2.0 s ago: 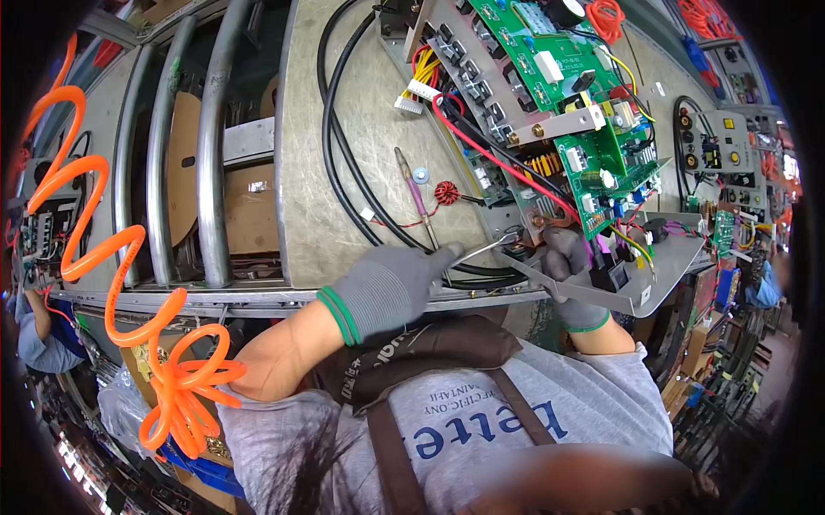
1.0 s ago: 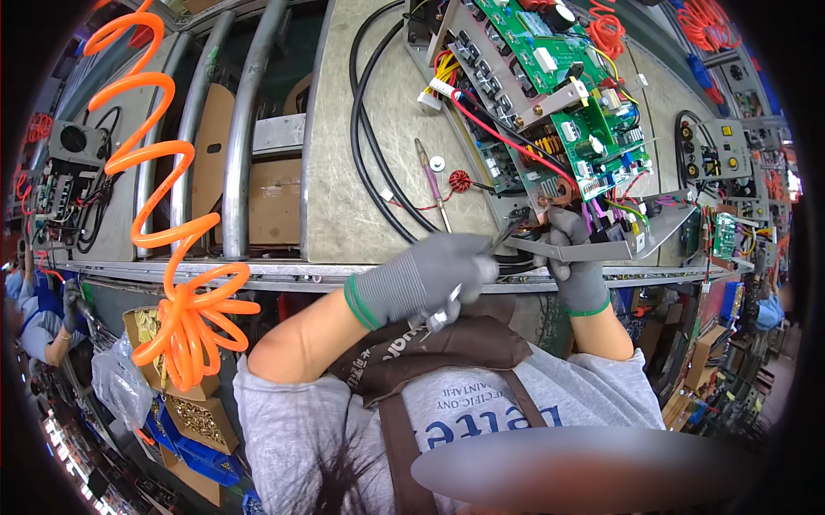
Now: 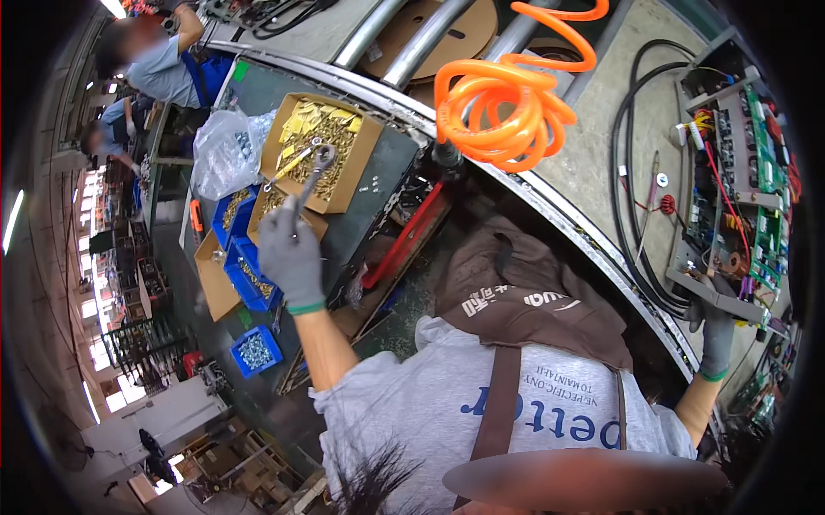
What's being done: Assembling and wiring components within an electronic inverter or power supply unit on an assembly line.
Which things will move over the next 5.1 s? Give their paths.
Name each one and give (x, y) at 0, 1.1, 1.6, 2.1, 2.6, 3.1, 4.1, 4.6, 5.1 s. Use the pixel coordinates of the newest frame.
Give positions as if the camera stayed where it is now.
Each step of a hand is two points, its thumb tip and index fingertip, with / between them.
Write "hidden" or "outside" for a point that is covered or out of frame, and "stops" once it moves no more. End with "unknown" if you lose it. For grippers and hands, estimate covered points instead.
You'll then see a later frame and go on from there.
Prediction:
open inverter unit with green circuit boards: (735, 187) (739, 207) (735, 207) (724, 181) (736, 181) (712, 156) (651, 103) (659, 96) (714, 144)
left hand: (298, 225)/(291, 202) (673, 267)/(666, 260) (664, 213)/(667, 202) (645, 178)/(645, 167) (668, 285)/(672, 256) (649, 210)/(642, 176) (561, 103)/(566, 100) (544, 98)/(545, 96) (574, 114)/(567, 115)
right hand: (704, 283)/(696, 273) (695, 284)/(686, 279) (728, 353)/(726, 339) (719, 297)/(729, 277) (718, 283)/(725, 266) (682, 260)/(685, 254) (734, 69)/(729, 53) (722, 69)/(719, 55) (756, 168)/(760, 147)

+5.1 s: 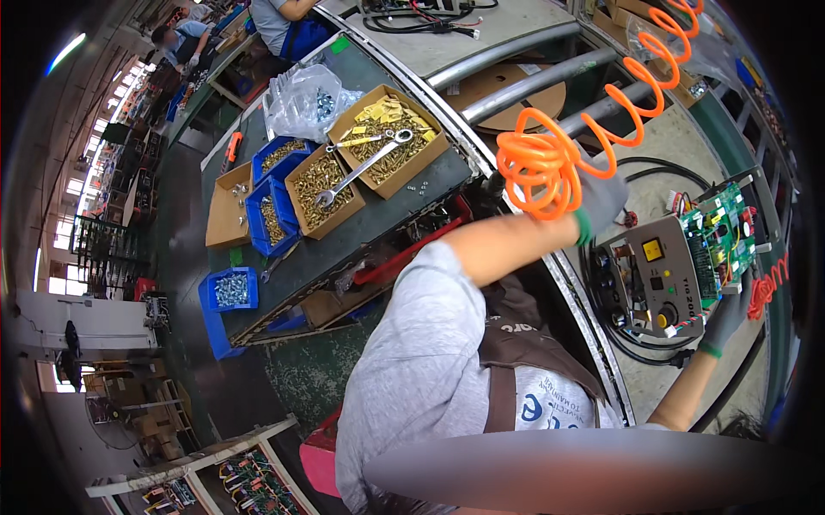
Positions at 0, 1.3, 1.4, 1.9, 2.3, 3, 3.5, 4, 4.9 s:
open inverter unit with green circuit boards: (703, 255) (686, 240) (686, 240) (688, 234) (687, 231) (685, 229) stops
left hand: (599, 189)/(593, 188) (583, 307)/(588, 328) (590, 311)/(596, 331) (593, 281)/(598, 270) (611, 297)/(613, 286) (609, 288)/(598, 288) (608, 284)/(600, 283) (604, 284)/(595, 286) (599, 278)/(595, 281)
right hand: (733, 278)/(742, 263) (585, 351)/(599, 338) (580, 351)/(594, 337) (609, 337)/(618, 324) (603, 333)/(621, 313) (601, 304)/(612, 290) (604, 305)/(610, 288) (605, 304)/(604, 290) (608, 308)/(610, 291)

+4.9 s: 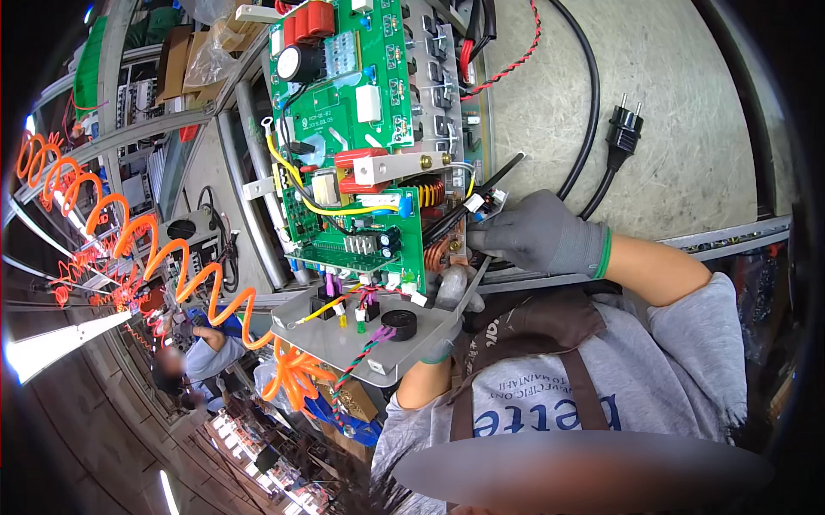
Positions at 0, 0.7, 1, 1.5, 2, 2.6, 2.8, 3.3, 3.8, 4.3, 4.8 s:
open inverter unit with green circuit boards: (363, 167) (359, 166) (359, 168) (360, 171) (360, 168) (363, 169) (359, 170) (353, 171) (349, 177) stops
left hand: (441, 271)/(452, 262) (454, 266)/(450, 266) (449, 270)/(445, 266) (495, 283)/(473, 269) (486, 259)/(467, 254) (461, 279)/(461, 269) (462, 270)/(450, 259) (458, 264)/(448, 258) (448, 266)/(441, 265) (459, 267)/(449, 270) (451, 267)/(440, 248)

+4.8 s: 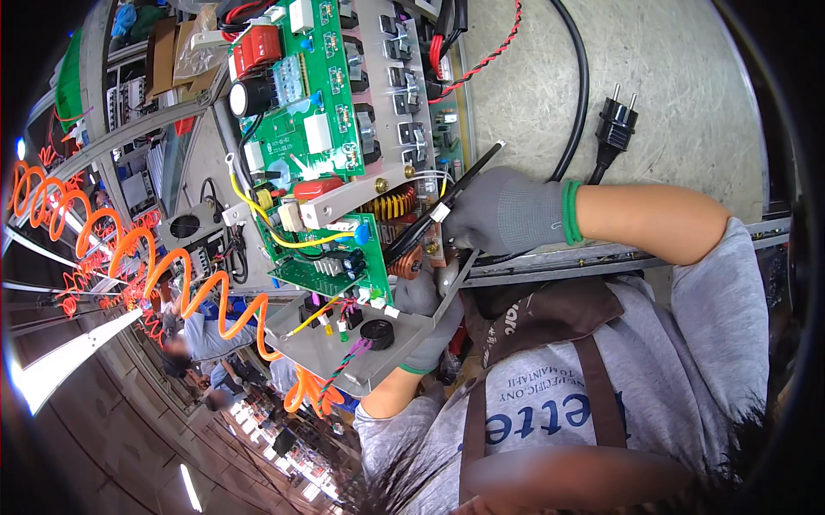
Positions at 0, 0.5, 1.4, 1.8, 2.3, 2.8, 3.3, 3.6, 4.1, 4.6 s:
left hand: (442, 259)/(430, 242) (447, 263)/(432, 243) (432, 261)/(410, 240) (446, 265)/(427, 233) (438, 261)/(426, 245) (449, 265)/(424, 236) (449, 259)/(438, 247) (443, 266)/(432, 254) (480, 264)/(435, 245) (482, 253)/(438, 246)
right hand: (470, 238)/(458, 237) (469, 237)/(457, 237) (458, 240)/(465, 230) (468, 245)/(466, 236) (470, 250)/(467, 245) (475, 243)/(467, 232) (469, 246)/(463, 238) (473, 238)/(472, 228) (470, 233)/(452, 220) (463, 229)/(465, 216)

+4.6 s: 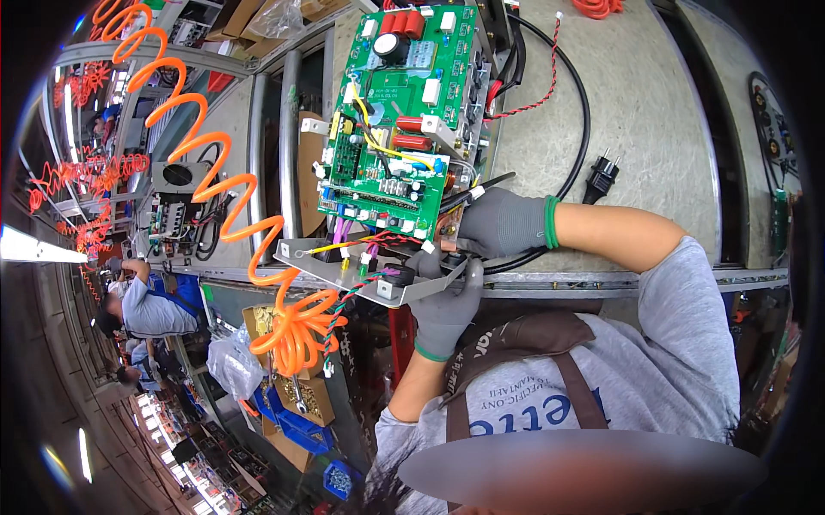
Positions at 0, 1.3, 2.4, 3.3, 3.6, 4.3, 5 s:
open inverter unit with green circuit boards: (406, 135) (387, 119) (374, 114) stops
yellow and black pneumatic screwdriver: hidden hidden (704, 81) (629, 230) (608, 251) (635, 259) (601, 337)
left hand: (473, 264)/(440, 245) (388, 244)/(340, 217) (301, 336)/(282, 330) (286, 324)/(284, 325) (288, 336)/(280, 336) (416, 309)/(418, 293) (581, 343)/(591, 335)
right hand: (459, 242)/(461, 235) (593, 12)/outside (734, 112)/(725, 87) (645, 230)/(641, 213) (631, 265)/(627, 237) (643, 249)/(633, 247) (606, 300)/(586, 295)

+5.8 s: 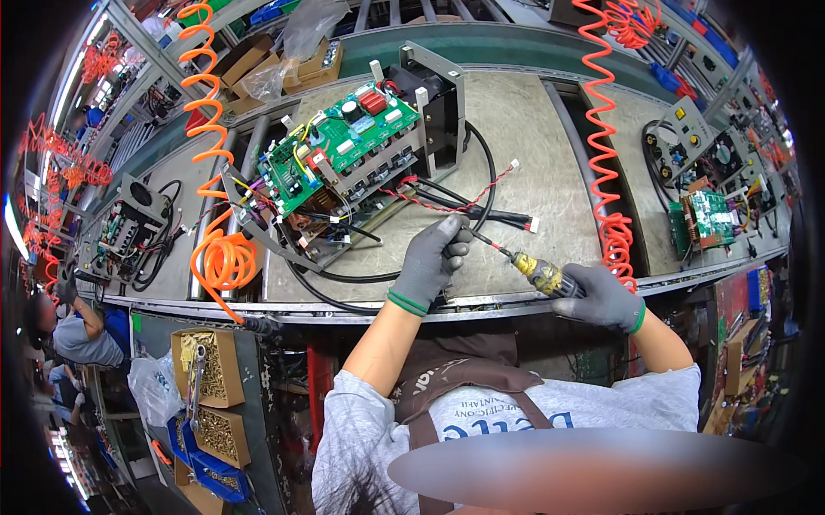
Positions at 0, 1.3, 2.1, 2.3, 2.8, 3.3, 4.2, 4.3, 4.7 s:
open inverter unit with green circuit boards: (346, 161) (346, 161) (346, 161) (346, 161) (346, 161) (346, 159) (452, 163) (443, 160) (473, 141)
yellow and black pneumatic screwdriver: (567, 287) (529, 247) (510, 251) (510, 252) (518, 250) (528, 160) (492, 67) (465, 58) (529, 17)
left hand: (448, 217)/(461, 218) (442, 199)/(421, 183) (444, 203)/(421, 175) (445, 205)/(422, 178) (449, 215)/(426, 183) (312, 256)/(300, 250) (516, 296)/(508, 285) (502, 269)/(509, 259) (566, 221)/(584, 216)
right hand: (560, 308)/(567, 290) (514, 241)/(516, 248) (494, 246)/(493, 255) (492, 248)/(492, 253) (502, 234)/(499, 250) (525, 138)/(510, 147) (480, 43)/(473, 57) (452, 38)/(446, 56) (529, 32)/(510, 16)

